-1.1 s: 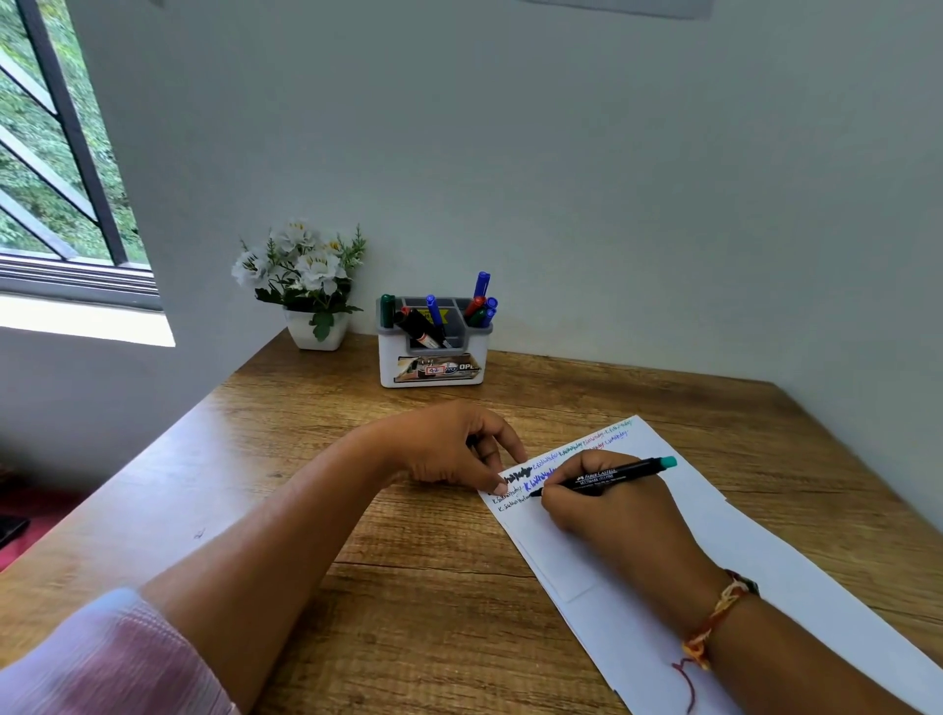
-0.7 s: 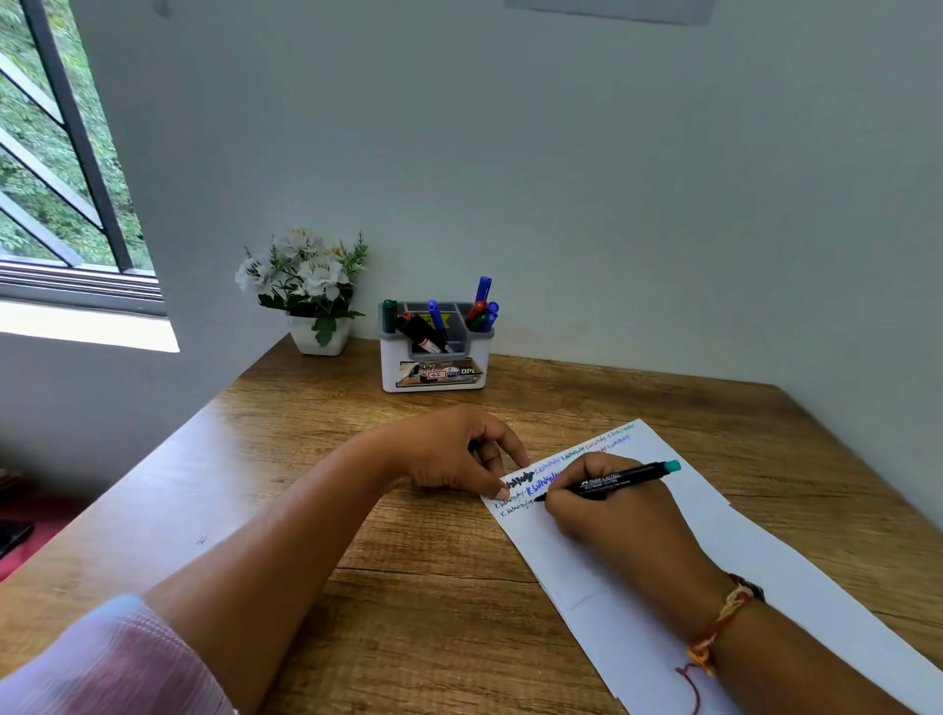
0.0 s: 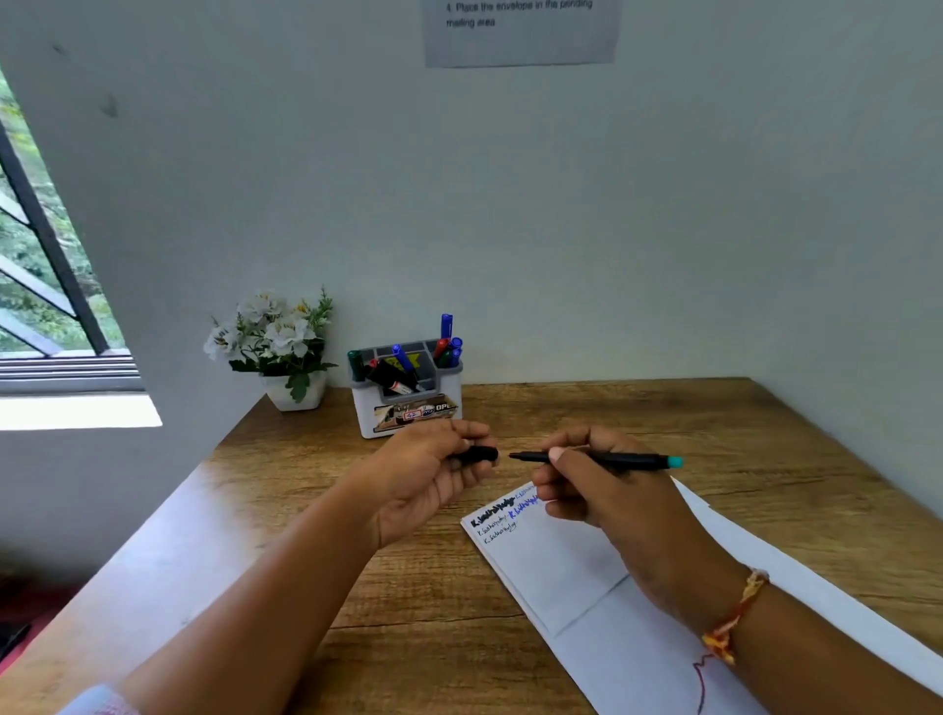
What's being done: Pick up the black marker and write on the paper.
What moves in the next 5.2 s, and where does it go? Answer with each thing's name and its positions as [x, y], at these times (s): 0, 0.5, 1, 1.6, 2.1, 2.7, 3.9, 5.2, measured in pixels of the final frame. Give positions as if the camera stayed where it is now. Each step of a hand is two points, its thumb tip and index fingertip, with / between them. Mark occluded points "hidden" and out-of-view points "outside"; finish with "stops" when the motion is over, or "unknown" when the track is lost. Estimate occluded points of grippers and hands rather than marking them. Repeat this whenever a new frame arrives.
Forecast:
black marker with teal end: [597, 460] [586, 463] [573, 451] [566, 445] [534, 456] [424, 289] [423, 335] [423, 335]
black marker cap: [474, 456] [489, 462] [514, 445] [506, 436] [486, 405] [431, 253] [425, 322] [425, 322]
left hand: [469, 445]/[490, 435] [487, 452]/[504, 441] [502, 438]/[505, 434] [503, 439]/[505, 411] [474, 405]/[475, 375] [425, 404]/[422, 398] [483, 446]/[480, 433] [514, 472]/[513, 452]
right hand: [559, 451]/[541, 449] [553, 456]/[535, 452] [562, 440]/[550, 441] [564, 434]/[541, 439] [511, 436]/[505, 445] [414, 276]/[427, 272] [525, 440]/[532, 426] [561, 464]/[572, 435]

